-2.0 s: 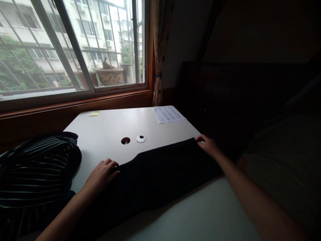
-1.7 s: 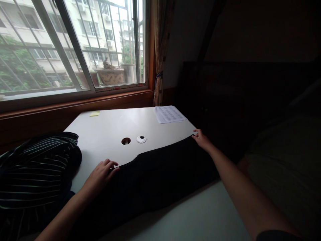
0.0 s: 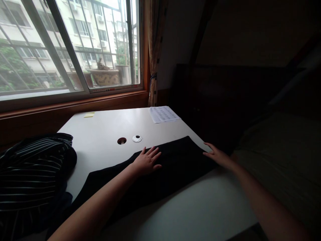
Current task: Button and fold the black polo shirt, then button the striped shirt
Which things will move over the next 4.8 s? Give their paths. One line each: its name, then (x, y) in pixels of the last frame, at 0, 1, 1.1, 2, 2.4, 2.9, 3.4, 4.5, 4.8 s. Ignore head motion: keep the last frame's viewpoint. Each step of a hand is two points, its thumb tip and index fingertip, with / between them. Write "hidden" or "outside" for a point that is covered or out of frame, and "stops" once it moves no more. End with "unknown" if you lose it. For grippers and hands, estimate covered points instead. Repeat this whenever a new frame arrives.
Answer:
left hand: (162, 167)/(162, 153) (158, 160)/(158, 151) (153, 157)/(154, 148) (143, 149)/(143, 148) (168, 187)/(170, 171) (168, 199)/(174, 182) (146, 160)/(145, 151) (146, 168)/(154, 163) (142, 169)/(147, 157)
right hand: (204, 153)/(204, 144) (201, 153)/(198, 144) (198, 148)/(196, 140) (187, 137)/(184, 134) (167, 155)/(165, 146) (197, 150)/(195, 142) (159, 159)/(156, 148) (172, 151)/(171, 141) (180, 145)/(179, 137)

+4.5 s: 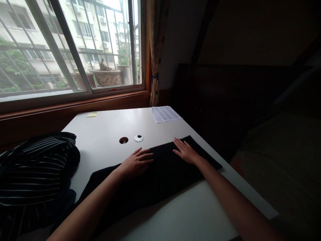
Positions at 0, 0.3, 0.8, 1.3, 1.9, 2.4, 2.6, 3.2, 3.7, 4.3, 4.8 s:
black polo shirt: (149, 177) (150, 178) (149, 177) (149, 177) (150, 177) (146, 178) (145, 178) (144, 179) (141, 180) (121, 188) (123, 189)
left hand: (148, 167)/(156, 162) (144, 168)/(149, 156) (154, 180)/(156, 165) (156, 188)/(159, 169) (151, 182)/(152, 165) (110, 182)/(112, 166) (88, 178)/(94, 165) (69, 236)/(79, 212) (69, 236)/(79, 213) (69, 236)/(79, 213) (68, 239)/(76, 213)
right hand: (174, 151)/(173, 141) (182, 145)/(181, 137) (172, 149)/(171, 140) (195, 161)/(191, 149) (159, 160)/(157, 148) (169, 155)/(166, 145) (189, 150)/(187, 144) unknown

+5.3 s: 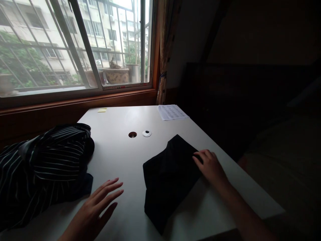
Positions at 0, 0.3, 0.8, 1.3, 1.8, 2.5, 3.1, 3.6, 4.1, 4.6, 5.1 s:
black polo shirt: (170, 174) (170, 175) (169, 177) (170, 177) (171, 176) (172, 178) (169, 183) (168, 183) (168, 180) (168, 181) (166, 178)
left hand: (115, 204)/(124, 191) (136, 182)/(145, 175) (140, 166)/(143, 161) (140, 164)/(141, 159) (151, 158)/(148, 155) (148, 152)/(147, 148) (132, 175)/(136, 167) (160, 173)/(166, 162) (159, 162)/(160, 150) (180, 159)/(181, 148) (165, 141)/(167, 134)
right hand: (194, 157)/(193, 154) (177, 163)/(177, 154) (159, 156)/(158, 146) (177, 185)/(175, 181) (185, 197)/(178, 194) (196, 207)/(188, 201) outside (167, 208)/(162, 184) (178, 209)/(170, 186) (187, 187)/(184, 170) (189, 189)/(189, 170)

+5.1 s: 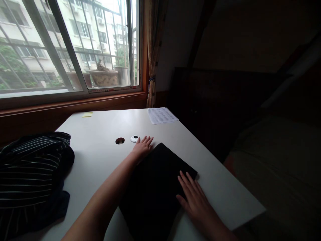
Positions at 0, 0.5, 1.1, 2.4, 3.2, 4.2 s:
black polo shirt: (154, 187) (155, 186) (147, 188) (123, 188) (143, 188) (145, 187)
left hand: (154, 146)/(156, 139) (141, 170)/(144, 158) (131, 175)/(135, 164) (98, 190)/(101, 175) (120, 221)/(129, 192) (125, 163)/(123, 152)
right hand: (178, 197)/(178, 177) (181, 197)/(180, 177) (178, 187)/(172, 172) (142, 186)/(142, 175) (167, 182)/(165, 174) (142, 155)/(143, 145)

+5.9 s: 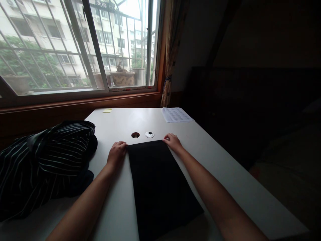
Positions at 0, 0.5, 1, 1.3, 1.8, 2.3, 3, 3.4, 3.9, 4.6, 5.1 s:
left hand: (127, 146)/(129, 146) (147, 158)/(148, 147) (146, 158)/(144, 146) (146, 158)/(144, 146) (163, 178)/(165, 163) (139, 158)/(142, 148) (145, 177)/(152, 165) (145, 175)/(152, 165) (143, 175)/(152, 164) (142, 173)/(151, 163) (143, 170)/(149, 161)
right hand: (164, 140)/(165, 139) (158, 154)/(157, 146) (165, 189)/(165, 170) (170, 201)/(169, 178) stops

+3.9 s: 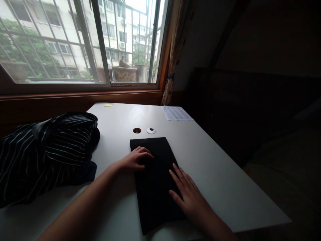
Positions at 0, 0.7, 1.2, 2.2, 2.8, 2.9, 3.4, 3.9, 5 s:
left hand: (145, 167)/(155, 158) (144, 166)/(154, 157) (146, 163)/(152, 154) (144, 164)/(147, 163) (145, 156)/(146, 156) (145, 158)/(146, 157) (145, 160)/(145, 159) (147, 164)/(146, 162) (144, 157)/(144, 157)

